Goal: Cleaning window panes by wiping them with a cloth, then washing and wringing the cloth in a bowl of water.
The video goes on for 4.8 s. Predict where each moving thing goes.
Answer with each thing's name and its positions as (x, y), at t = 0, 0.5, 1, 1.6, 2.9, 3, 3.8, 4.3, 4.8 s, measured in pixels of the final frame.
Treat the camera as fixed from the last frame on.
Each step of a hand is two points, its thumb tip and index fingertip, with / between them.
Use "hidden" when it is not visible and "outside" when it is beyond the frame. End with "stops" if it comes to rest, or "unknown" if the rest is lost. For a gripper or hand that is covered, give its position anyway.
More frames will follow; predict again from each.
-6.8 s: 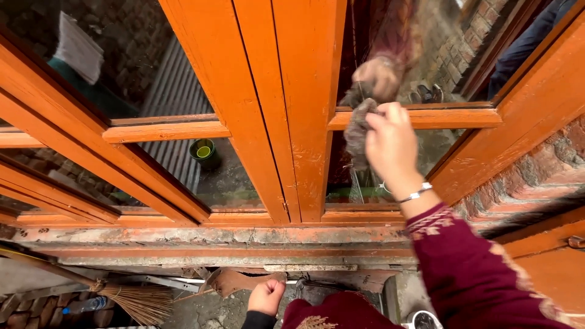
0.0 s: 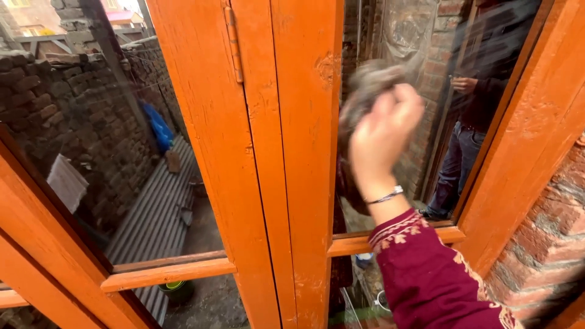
grey-brown cleaning cloth: (364, 105) (363, 120) (343, 324) outside outside outside outside outside outside
right hand: (383, 114)/(383, 105) (358, 136)/(356, 131) (342, 318)/(352, 319) outside outside/(321, 321) outside outside outside outside

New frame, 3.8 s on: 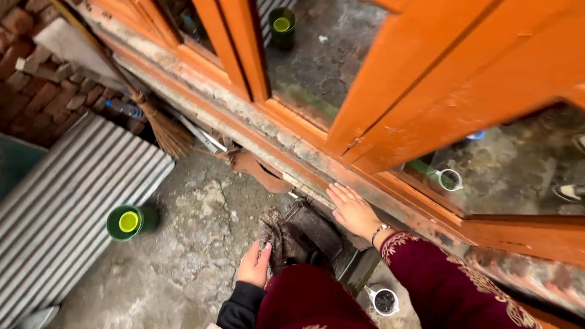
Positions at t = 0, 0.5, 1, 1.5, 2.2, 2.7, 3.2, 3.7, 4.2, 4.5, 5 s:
grey-brown cleaning cloth: (273, 238) (253, 249) (249, 251) (263, 217) (284, 196) (288, 175) (302, 170) (296, 168) (294, 172) (290, 175) (283, 185)
left hand: (267, 246)/(257, 241) (248, 258)/(239, 255) (244, 259)/(235, 258) (258, 223)/(251, 222) (280, 203)/(280, 204) (282, 182)/(282, 175) (298, 171)/(298, 174) (292, 172)/(290, 174) (292, 175)/(290, 176) (289, 177)/(287, 177) (282, 186)/(278, 189)
right hand: (333, 211)/(327, 190) (326, 199)/(324, 180) (320, 193)/(315, 175) (311, 174)/(302, 158) stops

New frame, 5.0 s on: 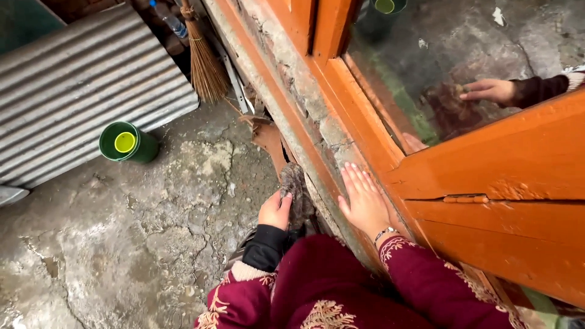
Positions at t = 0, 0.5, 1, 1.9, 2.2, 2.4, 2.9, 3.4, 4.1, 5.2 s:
grey-brown cleaning cloth: (294, 194) (291, 187) (295, 173) (295, 186) (287, 184) (292, 184) (285, 191) (282, 176) (261, 162) (264, 169)
left hand: (292, 195)/(284, 194) (285, 188)/(275, 190) (288, 173)/(286, 177) (291, 186)/(283, 187) (283, 184)/(276, 184) (287, 185)/(280, 185) (277, 193)/(266, 195) (274, 178)/(265, 181) (256, 161)/(250, 164) (254, 167)/(253, 169)
right hand: (339, 197)/(342, 169) (340, 197)/(342, 170) (340, 197)/(343, 171) (341, 195)/(342, 171) (319, 161)/(317, 135) (327, 157)/(323, 130) (332, 155)/(323, 131) (336, 156)/(324, 132) (332, 158)/(319, 134) (334, 160)/(321, 134)

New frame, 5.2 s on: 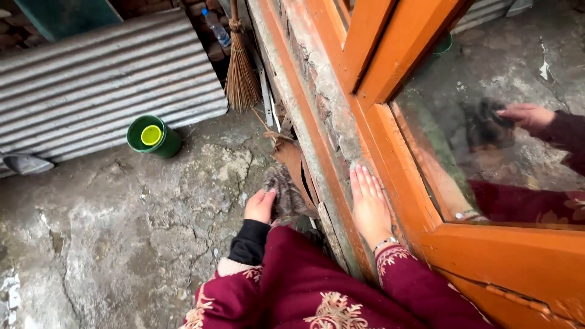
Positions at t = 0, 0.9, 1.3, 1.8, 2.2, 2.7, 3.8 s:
grey-brown cleaning cloth: (285, 194) (296, 145) (290, 140) (244, 146) (221, 144) (217, 119) (196, 99)
left hand: (275, 191)/(273, 191) (284, 141)/(289, 144) (280, 135)/(287, 134) (236, 144)/(245, 146) (213, 141)/(223, 141) (215, 117)/(221, 120) (193, 95)/(199, 99)
right hand: (361, 200)/(353, 171) (362, 198)/(354, 172) (372, 198)/(374, 175) (233, 158)/(246, 139) (208, 145)/(221, 128) (213, 109)/(220, 94) (195, 92)/(205, 83)

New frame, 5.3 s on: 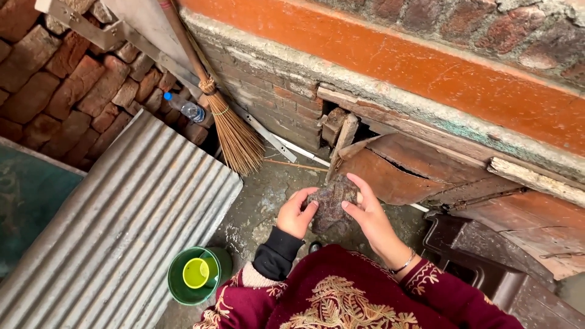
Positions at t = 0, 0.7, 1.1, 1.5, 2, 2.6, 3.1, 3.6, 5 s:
grey-brown cleaning cloth: (333, 201) (384, 295) outside outside outside outside outside outside outside
left hand: (315, 202)/(317, 189) (363, 292)/(358, 278) outside outside outside outside outside outside outside
right hand: (341, 204)/(346, 173) (404, 297)/(390, 271) outside outside outside outside outside outside outside

